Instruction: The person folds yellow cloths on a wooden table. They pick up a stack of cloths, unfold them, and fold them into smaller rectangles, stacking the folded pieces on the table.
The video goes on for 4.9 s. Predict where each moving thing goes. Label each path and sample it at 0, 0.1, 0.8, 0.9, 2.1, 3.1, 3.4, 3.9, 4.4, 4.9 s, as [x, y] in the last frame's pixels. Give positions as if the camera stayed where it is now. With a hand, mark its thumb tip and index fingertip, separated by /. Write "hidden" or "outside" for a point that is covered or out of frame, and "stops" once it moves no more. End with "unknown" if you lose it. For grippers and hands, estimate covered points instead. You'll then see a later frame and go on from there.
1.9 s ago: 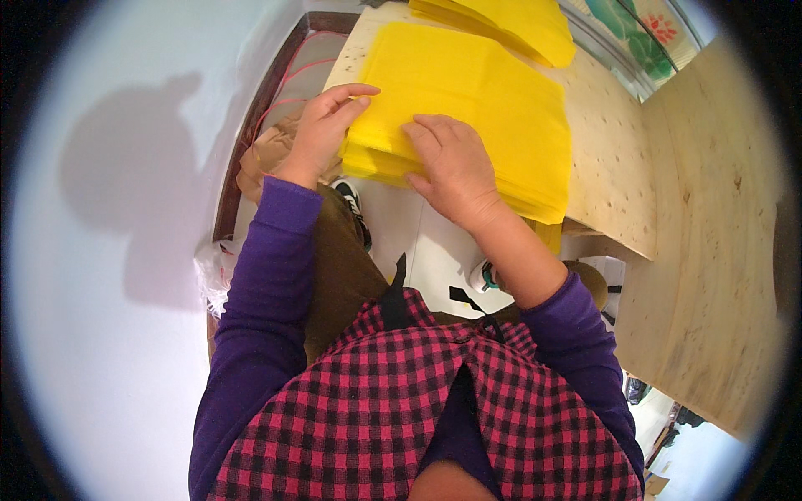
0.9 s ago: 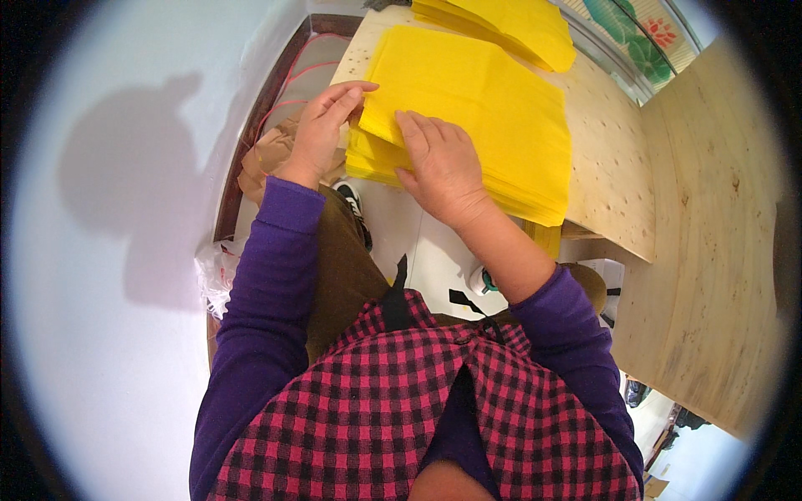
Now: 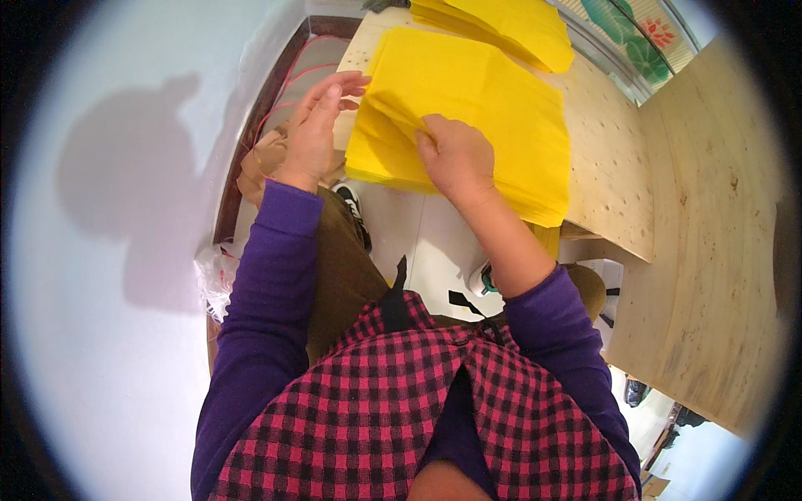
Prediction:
stack of yellow cloths: [466, 119] [466, 118] [470, 117] [470, 117] [470, 119] [471, 117] [471, 117] [471, 117] [465, 116] [444, 122]
left hand: [336, 85]/[358, 75] [331, 83]/[352, 71] [338, 80]/[367, 82] [340, 79]/[372, 85] [371, 98]/[381, 94] [347, 84]/[329, 61] [326, 143]/[300, 119] [421, 180]/[414, 186] [428, 171]/[425, 166] [434, 186]/[429, 175]
right hand: [415, 138]/[425, 131] [421, 133]/[434, 131] [445, 116]/[453, 117] [443, 119]/[450, 118] [426, 172]/[437, 145] [539, 196]/[553, 177] [578, 188]/[567, 180] [561, 180]/[555, 171] [570, 130]/[579, 116] [456, 67]/[470, 53]

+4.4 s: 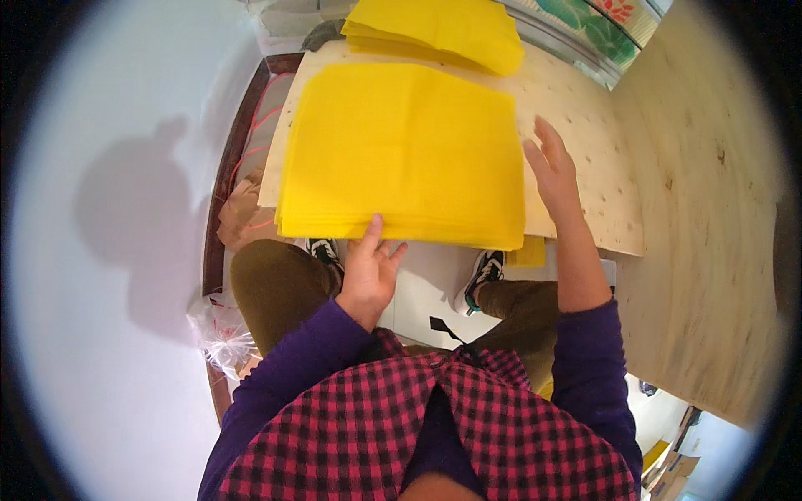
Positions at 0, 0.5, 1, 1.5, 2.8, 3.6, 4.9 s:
stack of yellow cloths: [405, 150] [389, 157] [389, 160] [399, 154] stops
left hand: [373, 216]/[375, 207] [382, 230]/[379, 216] [389, 231]/[381, 215] [407, 267]/[412, 274] [274, 120]/[294, 113] [303, 170]/[288, 171] [274, 117]/[301, 117]
right hand: [521, 142]/[534, 121] [395, 95]/[414, 73] [400, 94]/[414, 79] [525, 116]/[533, 104] [544, 179]/[533, 168] [547, 201]/[537, 189] [549, 166]/[532, 160]

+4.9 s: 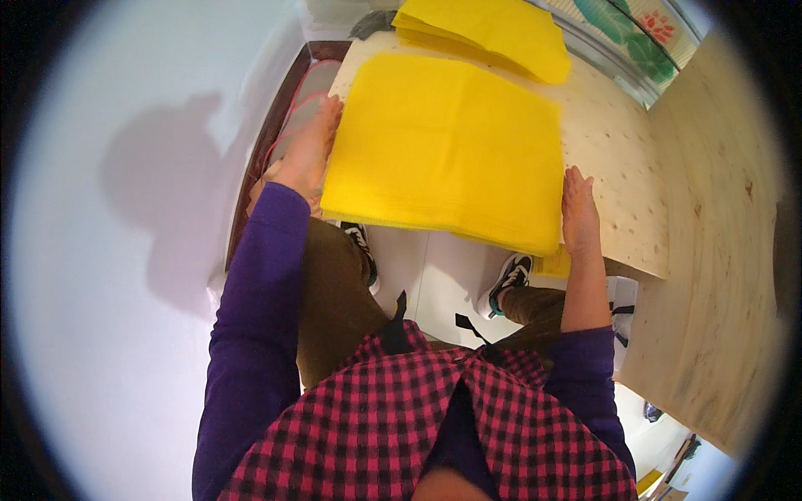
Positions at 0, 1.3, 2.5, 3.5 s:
left hand: [325, 97]/[349, 100] [323, 71]/[353, 57] [368, 88]/[364, 74] [371, 93]/[371, 82]
right hand: [588, 178]/[571, 169] [580, 144]/[559, 137] [403, 72]/[406, 53] [408, 52]/[400, 49]

